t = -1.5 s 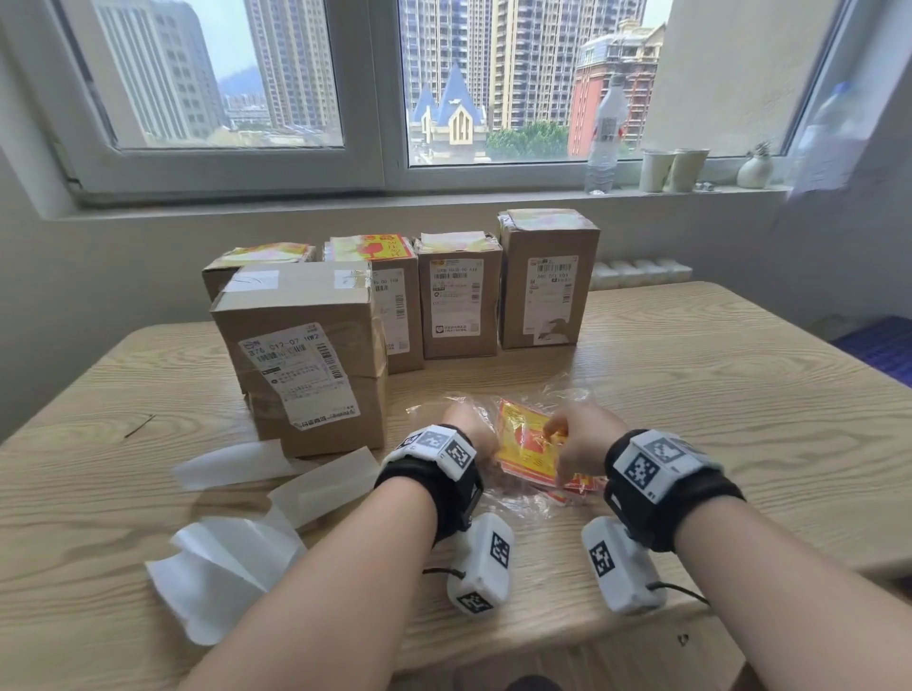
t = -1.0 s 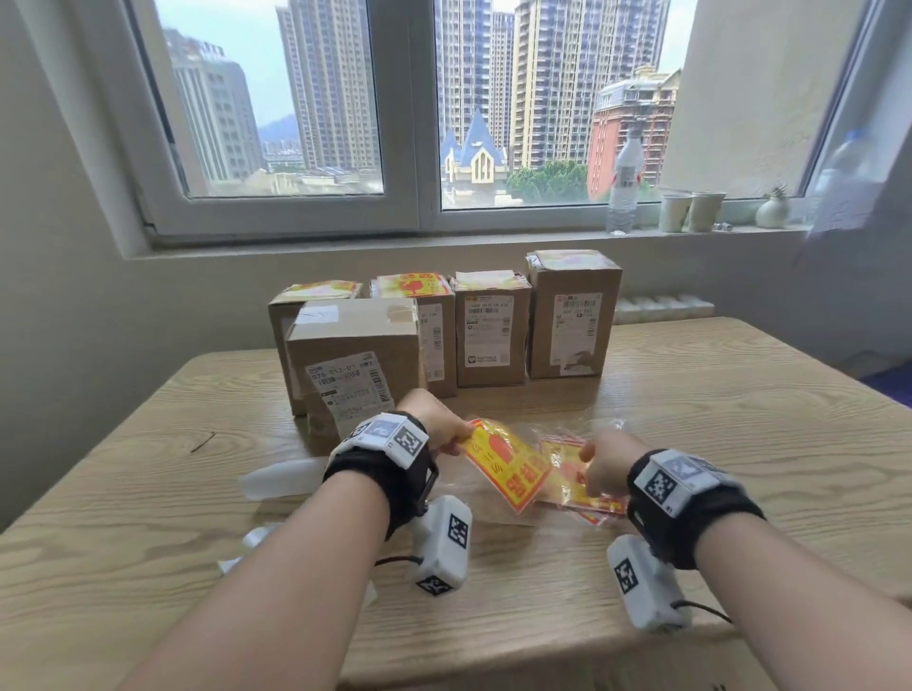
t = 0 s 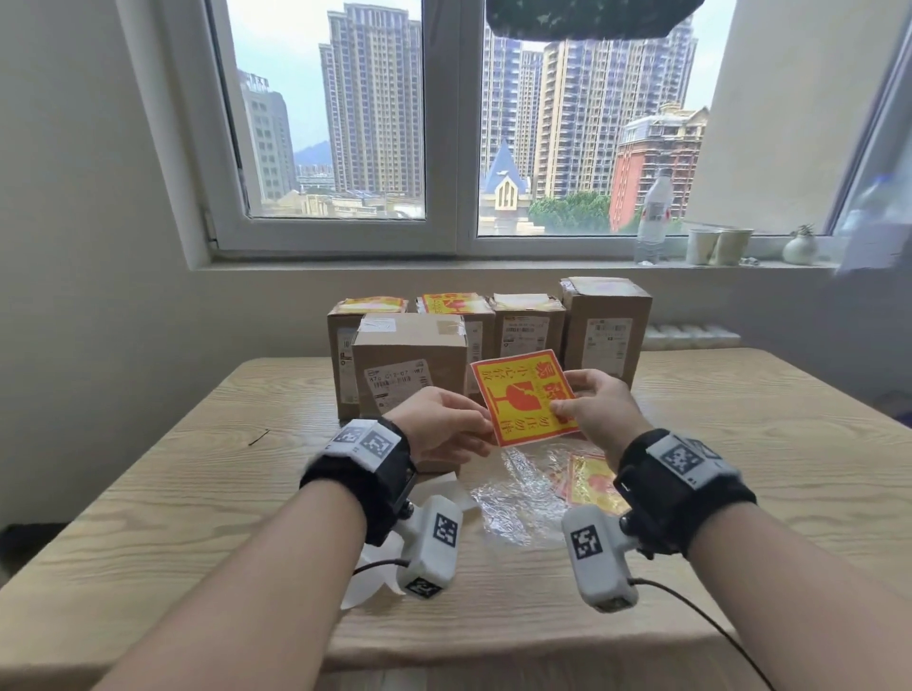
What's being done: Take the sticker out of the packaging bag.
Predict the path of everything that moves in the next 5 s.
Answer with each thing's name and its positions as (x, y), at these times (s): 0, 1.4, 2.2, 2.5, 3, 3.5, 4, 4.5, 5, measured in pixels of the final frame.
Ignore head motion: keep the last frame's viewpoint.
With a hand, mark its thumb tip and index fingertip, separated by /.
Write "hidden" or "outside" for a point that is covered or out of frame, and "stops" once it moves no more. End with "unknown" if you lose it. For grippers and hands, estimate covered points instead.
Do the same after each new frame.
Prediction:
yellow and red fragile sticker: (524, 398) (534, 413) (548, 417) (554, 466) (556, 475) (555, 439) (570, 419) (562, 412) (508, 356)
white sticker backing paper: hidden hidden hidden hidden hidden (505, 444) (442, 498) (451, 494) (458, 495)
left hand: (489, 423)/(497, 423) (509, 457)/(515, 460) (522, 448)/(526, 452) (532, 432)/(535, 440) (549, 439)/(557, 443) (465, 460)/(473, 467) (375, 492)/(384, 490) (406, 471)/(404, 471) (447, 325)/(471, 379)
right hand: (552, 404)/(556, 382) (560, 424)/(564, 404) (573, 429)/(577, 408) (555, 414)/(554, 412) (552, 426)/(550, 435) (595, 422)/(592, 432) (613, 408)/(606, 405) (593, 382)/(586, 385) (549, 366)/(543, 348)

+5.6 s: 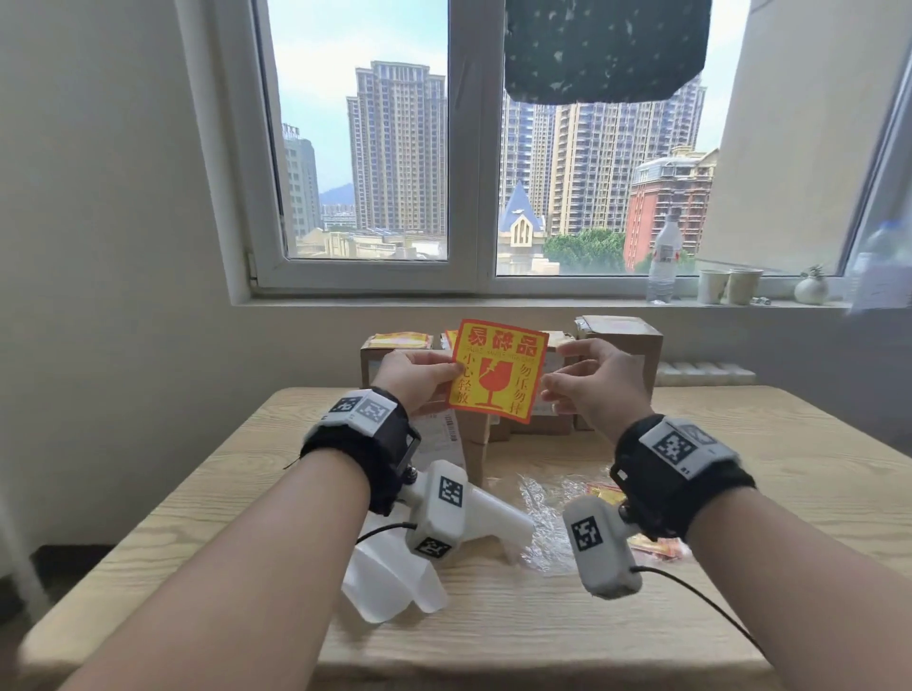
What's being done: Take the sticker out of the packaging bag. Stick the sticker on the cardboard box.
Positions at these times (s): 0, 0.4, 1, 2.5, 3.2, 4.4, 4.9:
yellow and red fragile sticker: (497, 370) (453, 326) (439, 349) (447, 365) (439, 364) (388, 305) (269, 306)
cardboard box with tilted shipping label: (449, 435) (449, 435) (449, 435) (449, 435) (428, 406) (363, 362) (241, 357)
left hand: (463, 370)/(463, 370) (421, 326)/(421, 323) (410, 342)/(392, 338) (431, 355)/(410, 348) (414, 348)/(404, 340) (324, 297)/(327, 318) (217, 301)/(227, 327)
right hand: (543, 378)/(555, 353) (490, 328)/(501, 317) (474, 338)/(476, 343) (464, 354)/(465, 348) (453, 360)/(474, 344) (422, 317)/(443, 320) (312, 326)/(318, 328)

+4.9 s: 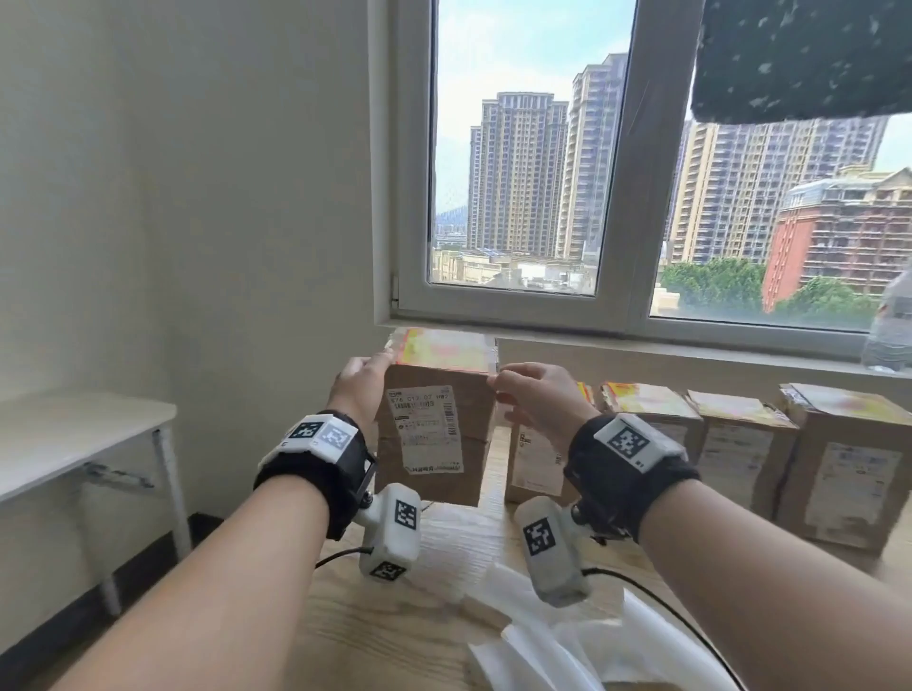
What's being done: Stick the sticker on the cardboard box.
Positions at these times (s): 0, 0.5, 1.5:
yellow and red fragile sticker: (445, 349) (449, 373) (476, 373)
cardboard box with tilted shipping label: (436, 417) (446, 430) (474, 426)
left hand: (399, 341)/(397, 365) (423, 392)/(426, 394) (461, 415)/(447, 402)
right hand: (491, 378)/(491, 377) (490, 405)/(483, 401) (575, 406)/(555, 381)

